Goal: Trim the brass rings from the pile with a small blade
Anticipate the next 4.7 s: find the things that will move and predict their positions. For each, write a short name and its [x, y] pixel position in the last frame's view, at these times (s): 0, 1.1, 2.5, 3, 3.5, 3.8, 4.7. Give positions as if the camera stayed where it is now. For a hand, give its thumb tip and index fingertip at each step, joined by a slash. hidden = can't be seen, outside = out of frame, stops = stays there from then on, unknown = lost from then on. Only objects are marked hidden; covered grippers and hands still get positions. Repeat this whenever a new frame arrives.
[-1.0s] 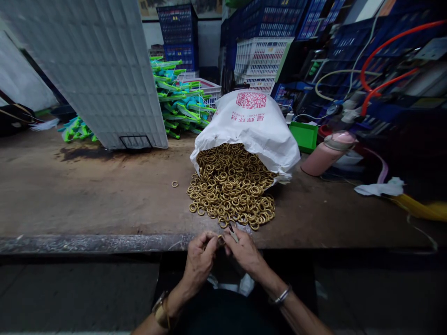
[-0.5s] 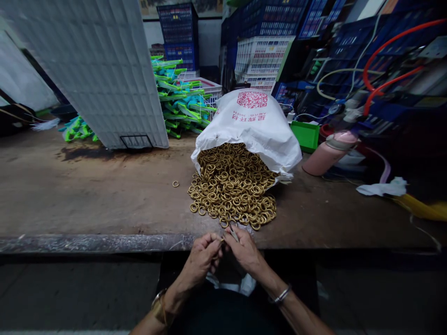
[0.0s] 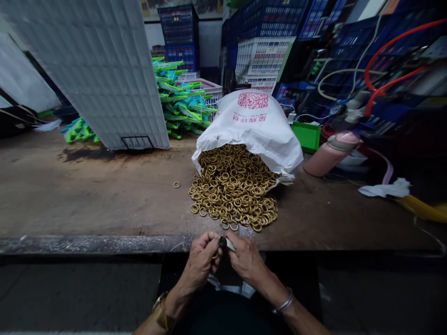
small blade with white handle: [228, 244] [232, 224] [241, 227] [241, 221] [241, 220] [234, 224] [237, 228]
handful of brass rings: [221, 243] [205, 266] [212, 253] hidden hidden hidden hidden
left hand: [219, 237]/[219, 246] [214, 244]/[215, 251] [222, 232]/[221, 236] [225, 227]/[226, 228] [222, 224]/[219, 233] [225, 228]/[225, 238] [226, 235]/[226, 244]
right hand: [231, 245]/[225, 247] [235, 226]/[236, 223] [240, 228]/[238, 231] [229, 219]/[233, 228] [230, 218]/[232, 224] [225, 222]/[225, 233] [226, 228]/[228, 237]

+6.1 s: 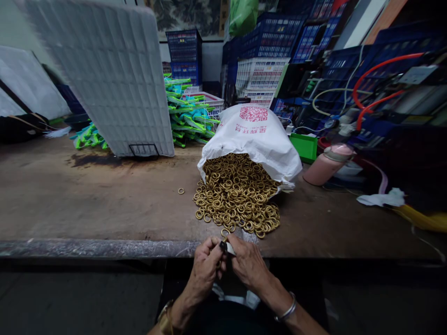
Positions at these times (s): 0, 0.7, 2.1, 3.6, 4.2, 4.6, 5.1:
small blade with white handle: [228, 248] [233, 236] [227, 251] [237, 245] [240, 249] [239, 247] [236, 240]
left hand: [224, 242]/[223, 253] [223, 253]/[223, 260] [222, 249]/[222, 259] [240, 274]/[239, 286] [187, 182]/[186, 175] [207, 187]/[210, 189] [209, 188]/[211, 192]
right hand: [236, 254]/[226, 250] [244, 242]/[236, 238] [234, 252]/[227, 249] [250, 246]/[238, 238] [252, 251]/[238, 235] [251, 247]/[238, 233] [238, 238]/[236, 230]

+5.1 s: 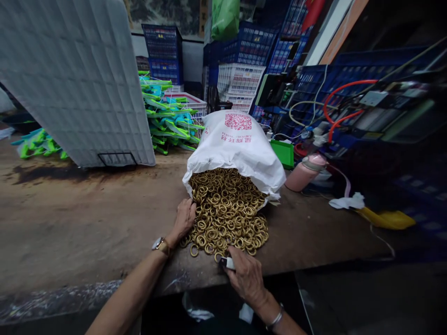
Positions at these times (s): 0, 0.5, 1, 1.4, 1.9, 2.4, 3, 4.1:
small blade with white handle: [228, 262] [227, 258] [250, 257] [247, 268] [248, 275] [257, 268] [246, 272] [231, 279]
brass ring: [218, 258] [218, 258] [218, 258] [228, 269] [228, 275] [234, 276] [228, 273] hidden
left hand: [195, 205]/[198, 208] [181, 238]/[185, 234] [222, 265]/[218, 253] [228, 267]/[228, 274] [231, 276]/[225, 268] [238, 284]/[238, 282] [232, 281]/[234, 289] [232, 285]/[228, 295]
right hand: [230, 261]/[226, 251] [235, 260]/[229, 256] [240, 252]/[240, 261] [235, 266]/[235, 275] [235, 274]/[232, 275] [240, 268]/[238, 272] [232, 271]/[232, 279] [237, 286]/[228, 279]

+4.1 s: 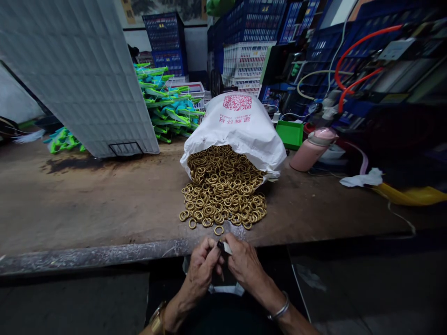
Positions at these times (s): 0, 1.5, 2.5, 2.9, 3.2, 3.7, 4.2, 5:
small blade with white handle: [225, 247] [226, 236] [219, 243] [217, 243] [214, 228] [200, 220] [216, 219] [228, 231]
brass ring: [219, 230] [213, 237] [211, 239] [208, 243] [206, 248] hidden hidden hidden
left hand: [221, 246]/[218, 256] [216, 240]/[216, 248] [215, 237]/[213, 246] [210, 240]/[210, 251] [202, 247]/[206, 256] [186, 235]/[191, 240] [195, 228]/[197, 227] [212, 236]/[218, 241]
right hand: [231, 252]/[223, 247] [217, 231]/[219, 240] [226, 247]/[218, 244] [225, 247]/[218, 243] [222, 233]/[214, 228] [208, 223]/[203, 219] [211, 219]/[210, 225] [218, 229]/[218, 237]

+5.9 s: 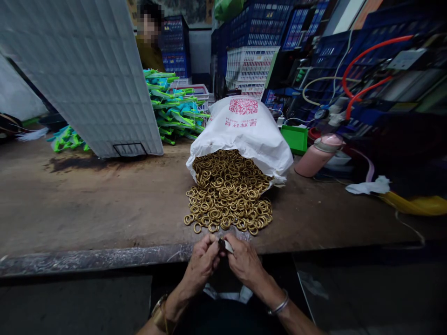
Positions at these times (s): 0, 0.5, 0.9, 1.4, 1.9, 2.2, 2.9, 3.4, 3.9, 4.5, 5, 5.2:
small blade with white handle: [227, 245] [224, 246] [224, 216] [216, 212] [226, 218] [231, 219] [228, 222] [230, 219] [227, 220] [229, 218] [228, 228] [226, 229]
handful of brass rings: hidden hidden [205, 270] [200, 260] hidden hidden hidden hidden hidden hidden hidden hidden
left hand: [220, 239]/[219, 248] [219, 244]/[218, 256] [212, 245]/[218, 256] [204, 238]/[205, 248] [213, 219]/[211, 218] [212, 220]/[212, 226] [213, 224]/[215, 227] [215, 226]/[217, 230] [212, 218]/[211, 223] [218, 220]/[218, 228] [219, 222]/[218, 231] [223, 224]/[219, 232]
right hand: [231, 249]/[223, 248] [232, 252]/[223, 244] [231, 221]/[226, 217] [219, 215]/[217, 214] [221, 217]/[220, 218] [220, 219]/[222, 224] [219, 217]/[222, 227] [220, 218]/[222, 224] [219, 219]/[216, 220] [218, 215]/[222, 224] [226, 228]/[223, 232] [231, 234]/[223, 233]

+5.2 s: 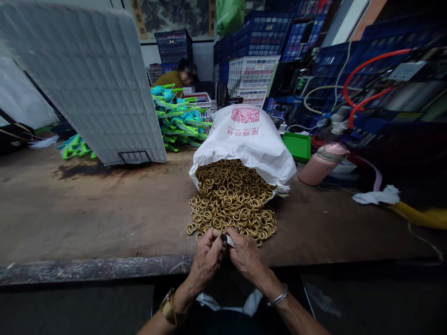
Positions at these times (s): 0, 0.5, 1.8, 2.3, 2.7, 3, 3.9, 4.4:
small blade with white handle: [228, 240] [238, 236] [232, 240] [233, 239] [231, 242] [225, 247] [219, 245] [223, 241]
handful of brass rings: hidden [232, 268] hidden hidden hidden hidden [191, 269] [198, 267]
left hand: [225, 235]/[222, 243] [229, 264]/[228, 273] [218, 239]/[220, 246] [220, 241]/[221, 252] [218, 241]/[218, 249] [220, 242]/[218, 250] [196, 248]/[199, 246] [205, 246]/[205, 251]
right hand: [234, 245]/[226, 244] [244, 244]/[236, 239] [220, 235]/[224, 248] [223, 234]/[227, 246] [227, 240]/[224, 245] [232, 253]/[223, 251] [222, 248]/[218, 240] [227, 243]/[222, 241]

